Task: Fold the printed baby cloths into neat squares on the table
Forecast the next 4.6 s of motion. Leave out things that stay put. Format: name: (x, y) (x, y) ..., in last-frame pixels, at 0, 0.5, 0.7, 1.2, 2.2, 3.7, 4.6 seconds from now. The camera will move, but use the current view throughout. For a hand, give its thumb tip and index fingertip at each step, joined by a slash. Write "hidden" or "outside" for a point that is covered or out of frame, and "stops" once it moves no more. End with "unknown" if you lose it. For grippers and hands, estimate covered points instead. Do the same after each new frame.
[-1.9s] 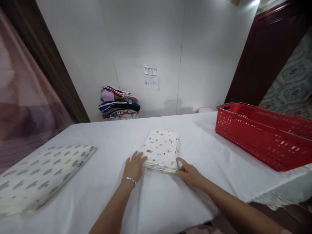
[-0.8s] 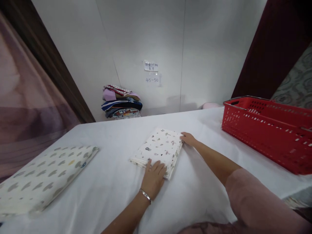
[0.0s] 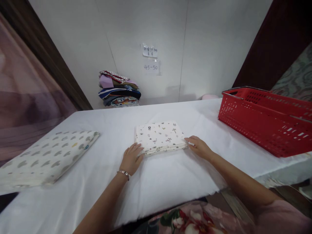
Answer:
left hand: (142, 154)/(144, 149) (148, 151)/(150, 148) (148, 151)/(150, 149) (147, 151)/(150, 149) (148, 150)/(150, 147) (149, 149)/(150, 148) (143, 157)/(147, 155)
right hand: (190, 145)/(184, 139) (180, 145)/(176, 144) (180, 146)/(176, 144) (180, 145)/(177, 144) (183, 146)/(175, 144) (171, 145)/(166, 144) (179, 150)/(174, 146)

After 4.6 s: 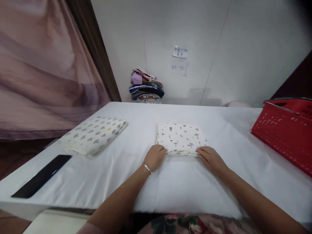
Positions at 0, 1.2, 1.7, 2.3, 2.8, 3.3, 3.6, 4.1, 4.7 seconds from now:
white cloth with small prints: (181, 139) (183, 138) (182, 138) (180, 140) (189, 141) stops
left hand: (164, 153)/(168, 152) (158, 149)/(156, 146) (158, 149)/(156, 142) (158, 148)/(156, 140) (169, 152)/(167, 144) (170, 153)/(167, 148) (170, 154)/(169, 150) (170, 152)/(168, 149) (169, 150)/(166, 141)
right hand: (201, 156)/(196, 151) (161, 137)/(159, 131) (158, 139)/(158, 132) (200, 134)/(204, 133) (206, 135)/(207, 133) (180, 134)/(178, 128) (162, 132)/(163, 126) (161, 132)/(163, 127) (212, 137)/(213, 136)

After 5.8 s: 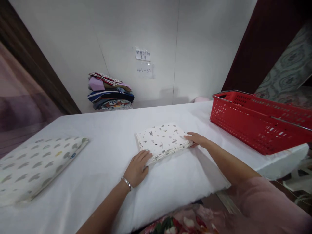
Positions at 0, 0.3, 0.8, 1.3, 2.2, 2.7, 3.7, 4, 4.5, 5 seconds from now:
left hand: (145, 166)/(152, 155) (141, 167)/(152, 156) (151, 149)/(150, 142) (147, 146)/(145, 142) (145, 136)/(137, 136) (138, 136)/(135, 136) (140, 140)/(140, 144) (139, 140)/(140, 143) (135, 140)/(136, 135) (136, 137)/(137, 131)
right hand: (184, 137)/(186, 134) (185, 142)/(186, 134) (177, 137)/(176, 129) (177, 133)/(177, 128) (171, 122)/(174, 118) (152, 132)/(150, 130) (145, 149)/(146, 148) (147, 147)/(147, 148) (149, 151)/(146, 147) (153, 158)/(145, 151)

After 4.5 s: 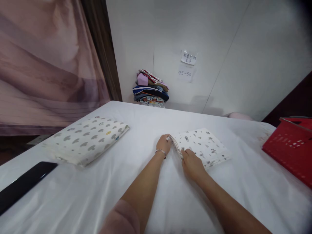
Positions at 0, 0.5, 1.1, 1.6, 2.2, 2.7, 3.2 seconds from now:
white cloth with small prints: (201, 148) (199, 147) (199, 151) (200, 151) (196, 152) (204, 159) (204, 161)
left hand: (170, 140)/(171, 136) (170, 138)/(171, 132) (168, 144)/(171, 142) (167, 146)/(170, 144) (171, 141)/(170, 138) (185, 156)/(180, 160) (187, 156)/(183, 158)
right hand: (185, 159)/(181, 153) (189, 169)/(181, 157) (199, 178)/(189, 167) (191, 181)/(188, 163) (215, 160)/(213, 154) (222, 157)/(227, 153) (219, 157)/(218, 161)

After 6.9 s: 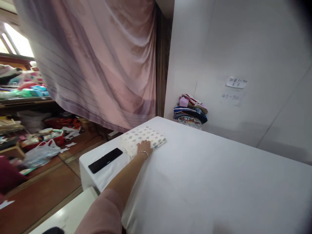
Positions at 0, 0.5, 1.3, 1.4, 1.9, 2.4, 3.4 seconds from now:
cream cloth with mushroom print: (142, 140) (184, 158) (244, 199) (278, 211) outside (235, 199) (238, 202)
left hand: (151, 148)/(149, 143) (186, 170)/(188, 165) (190, 182)/(183, 166) (189, 184)/(183, 171) (211, 189)/(205, 172) (176, 161)/(173, 155) (177, 163)/(178, 157)

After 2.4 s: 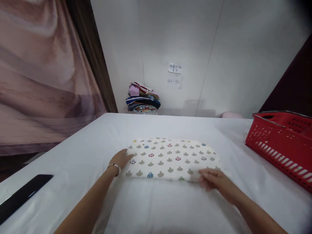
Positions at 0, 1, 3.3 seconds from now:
cream cloth with mushroom print: (171, 159) (169, 159) (172, 88)
left hand: (132, 154)/(129, 149) (129, 155)/(131, 149) (118, 66)/(116, 64)
right hand: (203, 173)/(199, 173) (213, 168)/(209, 165) (288, 70)/(286, 68)

